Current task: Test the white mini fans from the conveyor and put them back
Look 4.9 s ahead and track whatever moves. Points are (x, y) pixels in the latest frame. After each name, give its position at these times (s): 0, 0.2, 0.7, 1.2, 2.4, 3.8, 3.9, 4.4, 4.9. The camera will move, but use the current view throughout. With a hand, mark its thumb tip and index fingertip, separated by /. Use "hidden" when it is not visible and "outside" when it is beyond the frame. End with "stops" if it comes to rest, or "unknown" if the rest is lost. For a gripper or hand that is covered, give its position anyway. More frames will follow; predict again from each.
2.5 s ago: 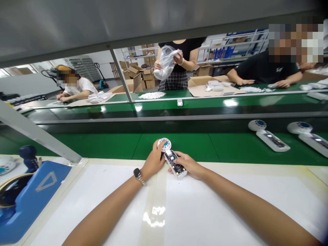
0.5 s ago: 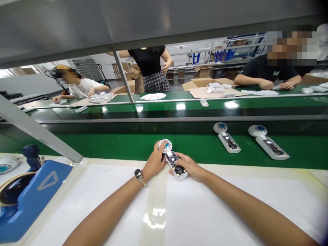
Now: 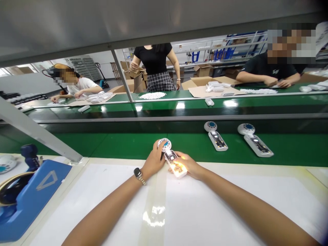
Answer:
white mini fan with blue center: (172, 158) (172, 158) (172, 158) (172, 158) (171, 159) (171, 159) (171, 159) (172, 156) (190, 141)
left hand: (166, 154)/(167, 141) (165, 155)/(167, 141) (165, 155)/(167, 141) (165, 155)/(167, 141) (165, 155)/(167, 141) (162, 153)/(166, 141) (162, 153)/(167, 141) (161, 151)/(161, 138) (143, 145)/(139, 137)
right hand: (173, 160)/(170, 154) (173, 159)/(171, 153) (173, 159)/(170, 153) (173, 160)/(171, 153) (173, 162)/(170, 153) (174, 165)/(169, 152) (174, 165)/(169, 152) (175, 161)/(172, 150) (189, 144)/(194, 137)

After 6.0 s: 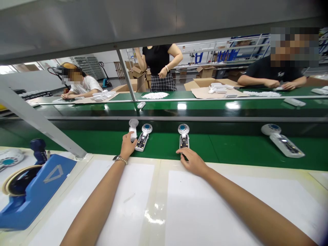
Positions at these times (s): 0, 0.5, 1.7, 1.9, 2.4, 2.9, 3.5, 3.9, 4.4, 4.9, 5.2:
white mini fan with blue center: (133, 131) (130, 129) (134, 129) (141, 133) (157, 137) (159, 143) stops
white mini fan with blue center: (143, 137) (143, 137) (138, 150) (160, 150) (172, 147) stops
left hand: (136, 140)/(134, 132) (135, 137)/(136, 135) (140, 135)/(141, 132) (144, 133)/(147, 133) (155, 138)/(161, 136) (163, 147)/(164, 144) (164, 150)/(164, 145) (166, 148)/(167, 145) stops
right hand: (182, 157)/(175, 153) (174, 160)/(168, 150) (141, 163)/(146, 147) (163, 156)/(166, 144) (172, 151)/(171, 144) (173, 151)/(172, 144) (173, 151)/(172, 143) (172, 151)/(171, 143) (173, 151)/(172, 142) (172, 153)/(172, 143) (172, 155)/(171, 144)

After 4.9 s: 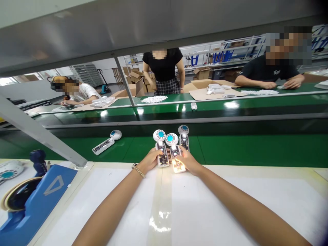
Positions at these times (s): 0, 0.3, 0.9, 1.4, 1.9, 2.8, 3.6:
white mini fan with blue center: (175, 152) (174, 153) (174, 154) (176, 152) (175, 152) (175, 152) (167, 155)
left hand: (165, 153)/(169, 149) (165, 153)/(169, 149) (165, 152)/(164, 145) (167, 151)/(169, 144) (168, 156)/(168, 144) (168, 159)/(167, 143) (167, 161)/(167, 146)

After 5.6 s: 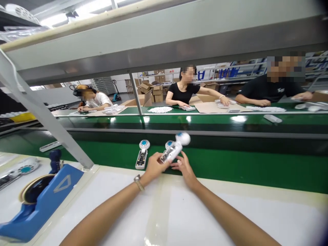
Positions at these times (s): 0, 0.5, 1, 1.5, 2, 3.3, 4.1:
white mini fan with blue center: (174, 149) (184, 157) (175, 166) stops
left hand: (169, 159)/(167, 158) (173, 159)/(175, 156) (168, 162)/(171, 148) stops
right hand: (180, 160)/(180, 153) (182, 159)/(182, 155) (174, 168)/(174, 162) (173, 170)/(173, 163) (175, 172)/(173, 164) stops

